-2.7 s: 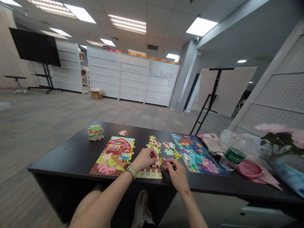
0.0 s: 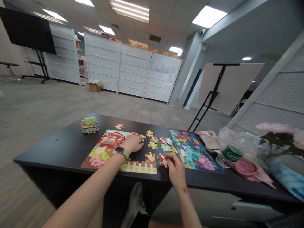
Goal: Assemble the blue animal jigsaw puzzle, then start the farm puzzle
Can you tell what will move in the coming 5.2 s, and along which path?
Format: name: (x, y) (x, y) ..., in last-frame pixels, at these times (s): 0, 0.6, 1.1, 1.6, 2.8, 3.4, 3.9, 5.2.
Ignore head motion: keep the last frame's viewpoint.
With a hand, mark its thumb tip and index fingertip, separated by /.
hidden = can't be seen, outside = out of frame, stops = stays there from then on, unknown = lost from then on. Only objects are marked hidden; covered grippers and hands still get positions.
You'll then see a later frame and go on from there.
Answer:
cream cow body puzzle piece: (119, 126) (122, 126) (144, 151) (142, 154) (159, 149) (141, 156) (146, 158) (148, 159)
pale teal puzzle piece: (166, 148) (166, 148) (166, 148) (166, 148) (166, 148) (166, 148) (166, 148) (171, 157)
left hand: (144, 143)/(143, 142) (124, 127)/(122, 124) (143, 149)/(145, 148) (139, 151)/(143, 149) (156, 151)/(156, 146) (138, 155)/(140, 154) (139, 160)/(142, 162) (143, 178)/(148, 166)
right hand: (168, 159)/(165, 157) (165, 156)/(162, 157) (165, 158)/(162, 158) (167, 158)/(163, 158) (165, 158)/(164, 156) (166, 157)/(164, 157) (166, 157)/(163, 157) (174, 160)/(174, 156)

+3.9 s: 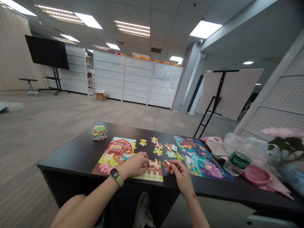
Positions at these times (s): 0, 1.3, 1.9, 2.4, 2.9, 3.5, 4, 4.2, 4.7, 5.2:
pale teal puzzle piece: (171, 154) (176, 163) (177, 164) (178, 164) (180, 163) (180, 162) (187, 160) stops
lime green puzzle piece: (158, 151) (158, 151) (158, 151) (158, 151) (158, 151) (158, 151) (158, 152) (152, 152) (145, 153) (146, 152)
left hand: (145, 166)/(148, 168) (150, 183)/(154, 171) (133, 154)/(138, 153) (128, 166)/(133, 155) (136, 161)/(138, 153) (154, 152)/(156, 150) (154, 156)/(157, 156) (150, 156)/(152, 156) (141, 158)/(144, 156) (147, 155)/(148, 150)
right hand: (171, 163)/(169, 163) (180, 166)/(179, 163) (179, 166)/(179, 166) (175, 166)/(179, 165) (180, 165)/(180, 164) (180, 166)/(180, 165) (186, 161)/(185, 164) (185, 162)/(184, 164) (186, 162)/(184, 163) (187, 162)/(185, 162)

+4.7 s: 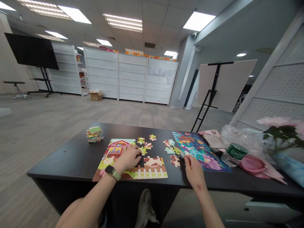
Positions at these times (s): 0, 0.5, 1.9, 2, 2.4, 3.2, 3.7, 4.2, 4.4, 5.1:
lime green puzzle piece: (143, 151) (144, 151) (143, 151) (143, 151) (143, 151) (143, 150) (149, 146) stops
yellow-green puzzle piece: (177, 151) (177, 151) (177, 151) (177, 151) (176, 149) (172, 143) stops
pink cow face puzzle piece: hidden hidden (166, 143) (166, 143) (166, 143) (166, 143) (165, 142) (153, 142) (142, 144) (140, 157)
left hand: (140, 157)/(142, 155) (146, 153)/(147, 149) (133, 146)/(135, 142) (137, 148)/(139, 145) (152, 156)/(153, 150) (142, 151)/(144, 144) (143, 153)/(146, 148) (141, 145)/(142, 142) (137, 144)/(137, 143) (133, 154)/(134, 156)
right hand: (185, 157)/(184, 159) (186, 158)/(184, 157) (177, 165)/(175, 167) (176, 163)/(176, 165) (179, 153)/(176, 148) (172, 138)/(171, 140) (166, 143)/(164, 141) (151, 141)/(154, 143) (138, 150)/(140, 149) (161, 156)/(158, 154)

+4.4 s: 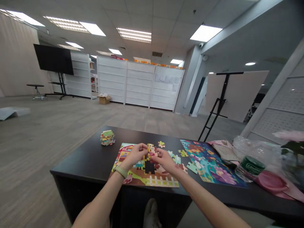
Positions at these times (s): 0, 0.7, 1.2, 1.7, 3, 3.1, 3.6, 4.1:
pink cow face puzzle piece: (152, 151) (149, 163) (147, 155) (148, 160) (149, 160) (149, 160) (149, 160) hidden
left hand: (149, 151)/(148, 150) (144, 160)/(145, 162) (144, 152)/(145, 154) (144, 156)/(142, 159) (148, 163)/(151, 162) (147, 163)/(152, 162) (146, 162)/(148, 161) (155, 155)/(157, 154)
right hand: (150, 157)/(152, 155) (172, 165)/(169, 162) stops

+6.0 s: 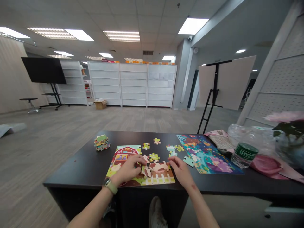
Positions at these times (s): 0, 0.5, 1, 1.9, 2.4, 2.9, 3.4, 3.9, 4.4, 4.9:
lime green puzzle piece: (154, 158) (154, 154) (154, 150) hidden hidden (153, 150) stops
green and brown patterned puzzle piece: (148, 170) (162, 165) (167, 157) (159, 155) (162, 157) stops
left hand: (138, 169)/(147, 167) (160, 163)/(162, 159) (153, 158)/(157, 154) (154, 152)/(155, 150) (158, 158)/(162, 156) (160, 163)/(163, 163) (162, 167)/(163, 161) (161, 167)/(163, 161) (161, 167)/(164, 161) (161, 168)/(161, 162)
right hand: (170, 160)/(168, 160) (166, 164)/(163, 155) (170, 157)/(169, 153) (166, 156)/(163, 156) (166, 156)/(164, 152) (166, 157)/(165, 157) (165, 156)/(165, 157) (165, 152)/(164, 153) (165, 159)/(163, 155) (166, 159)/(163, 155)

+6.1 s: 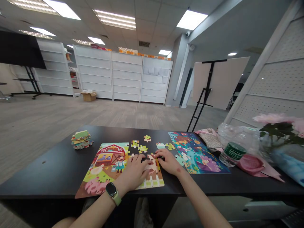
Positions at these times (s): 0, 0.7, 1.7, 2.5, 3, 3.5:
green puzzle piece with dark marks: (135, 144) (135, 143) (142, 146) (151, 151) stops
lime green puzzle piece: (143, 149) (143, 149) (143, 149) (143, 149) (143, 149) (141, 138)
left hand: (149, 169)/(152, 163) (137, 145)/(138, 143) (143, 149)/(143, 148) (147, 152)/(153, 153) (147, 145)/(152, 142) (140, 137)/(142, 136)
right hand: (161, 159)/(154, 158) (169, 152)/(164, 146) (161, 150)/(156, 144) (159, 149)/(153, 146) (167, 146)/(160, 143) (165, 149)/(160, 146)

